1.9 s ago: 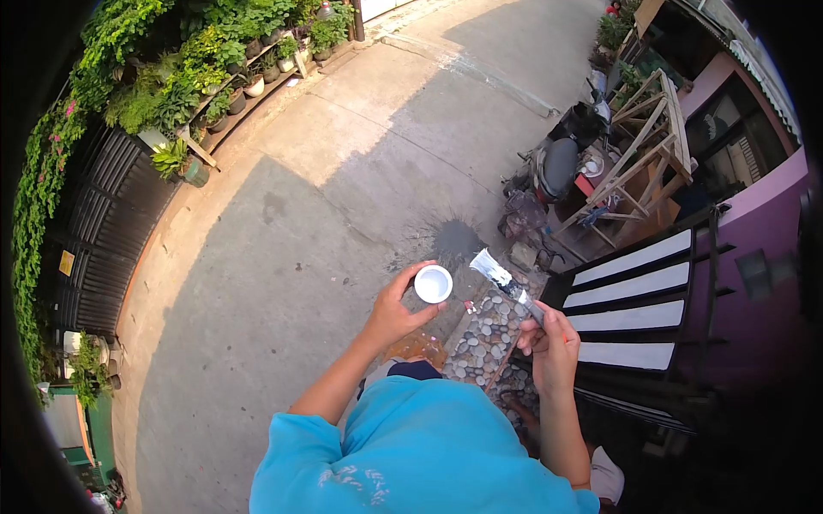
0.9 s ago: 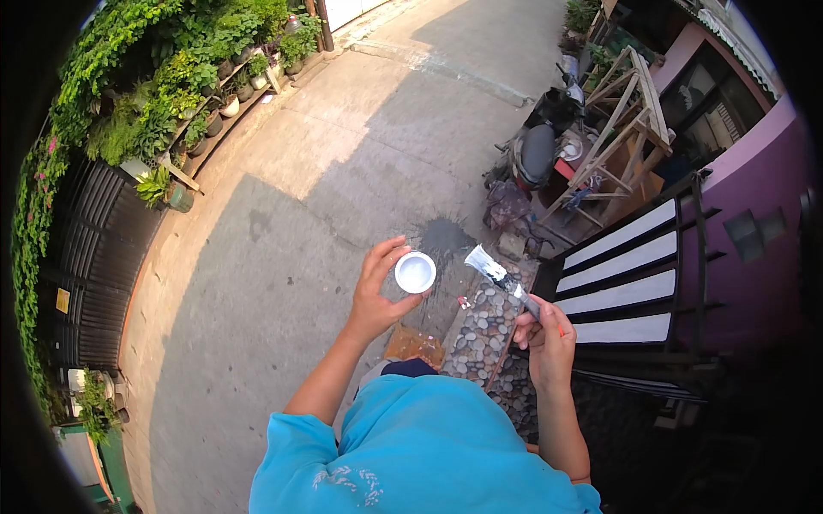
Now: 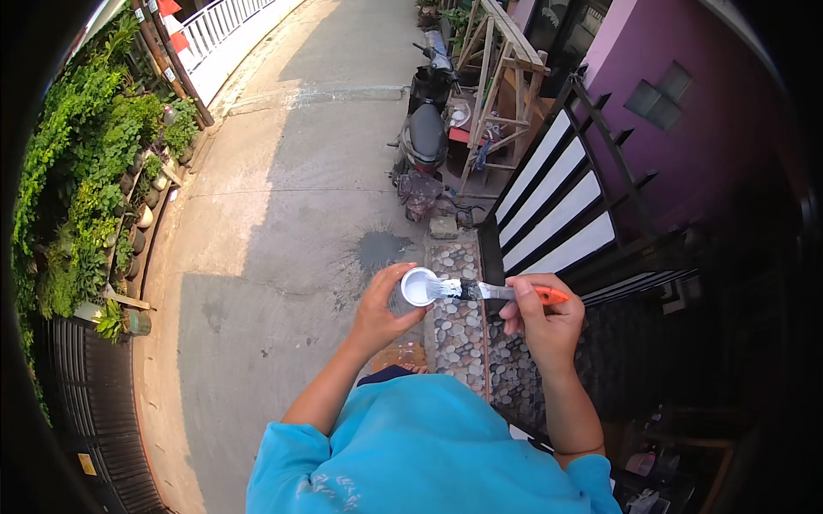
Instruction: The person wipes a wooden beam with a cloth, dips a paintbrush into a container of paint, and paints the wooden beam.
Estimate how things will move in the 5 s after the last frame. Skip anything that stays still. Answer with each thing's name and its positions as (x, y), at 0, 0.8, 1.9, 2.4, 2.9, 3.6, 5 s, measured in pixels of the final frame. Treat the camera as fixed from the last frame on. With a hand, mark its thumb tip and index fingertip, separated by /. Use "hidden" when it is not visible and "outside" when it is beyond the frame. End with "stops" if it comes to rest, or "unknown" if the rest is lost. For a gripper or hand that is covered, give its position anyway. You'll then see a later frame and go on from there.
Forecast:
small white paint cup: (419, 287) (483, 295) (563, 319) (583, 330) (559, 317) (543, 299) (537, 295)
paintbrush with orange handle: (489, 292) (516, 291) (592, 345) (629, 366) (764, 408) hidden hidden
left hand: (424, 308)/(415, 268) (479, 316)/(486, 276) (555, 343)/(570, 307) (573, 354)/(589, 320) (549, 336)/(566, 304) (535, 322)/(546, 287) (526, 316)/(540, 281)
right hand: (519, 285)/(511, 282) (526, 286)/(526, 289) (617, 356)/(605, 353) (641, 390)/(634, 378) (756, 442)/(757, 426) unknown

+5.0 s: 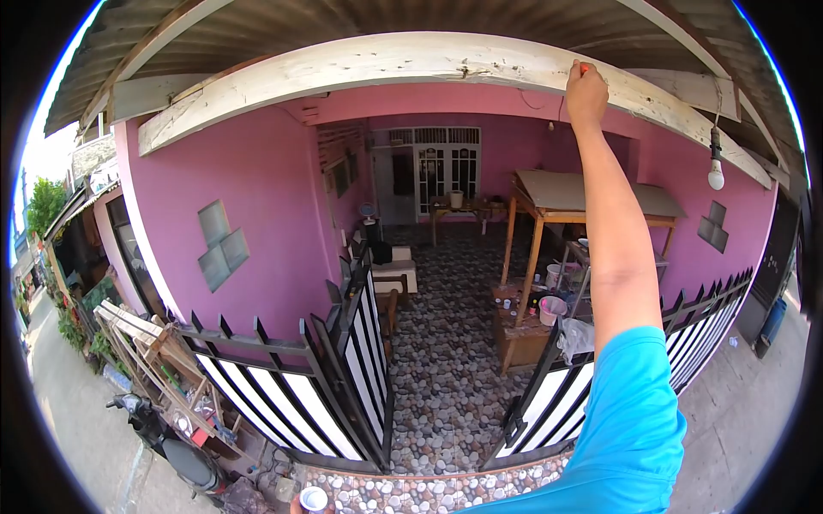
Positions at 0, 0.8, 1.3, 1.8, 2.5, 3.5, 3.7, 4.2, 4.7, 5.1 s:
small white paint cup: (314, 500) (312, 503) (314, 505) (314, 508) (313, 512) (320, 500) (321, 501) (323, 503) (328, 498) (332, 498)
paintbrush with orange handle: (580, 68) (570, 73) (494, 65) (528, 75) (505, 67) (565, 86) (605, 96) (523, 83) (618, 101) (580, 90)
right hand: (574, 61)/(577, 71) (570, 66)/(572, 76) (503, 62)/(503, 70) (526, 76)/(531, 75) (511, 64)/(509, 70) (575, 82)/(569, 88) (609, 94)/(609, 100) (529, 87)/(531, 85) (619, 98)/(620, 103) (580, 92)/(581, 92)

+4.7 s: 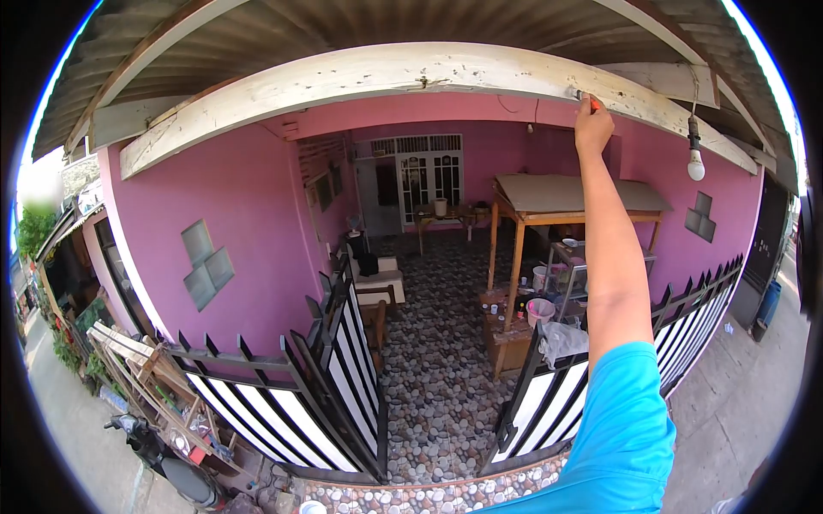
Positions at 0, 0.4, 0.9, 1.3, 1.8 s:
paintbrush with orange handle: (584, 98) (542, 90) (576, 99) (548, 93) (557, 79)
right hand: (584, 95)/(586, 99) (540, 92)/(543, 92) (581, 99)/(582, 99) (546, 95)/(551, 90) (564, 75)/(565, 79)

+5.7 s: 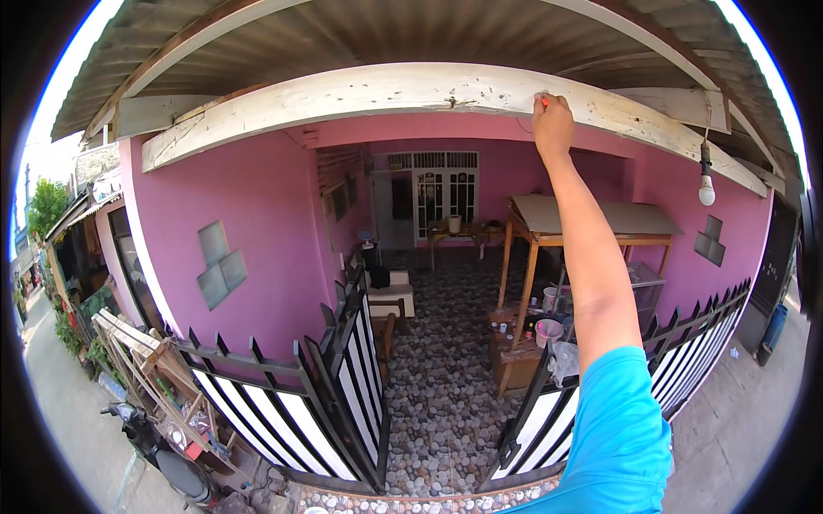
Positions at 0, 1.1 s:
small white paint cup: (315, 511) outside
paintbrush with orange handle: (543, 100) (500, 362)
right hand: (529, 93)/(534, 92) (515, 369)/(512, 363)

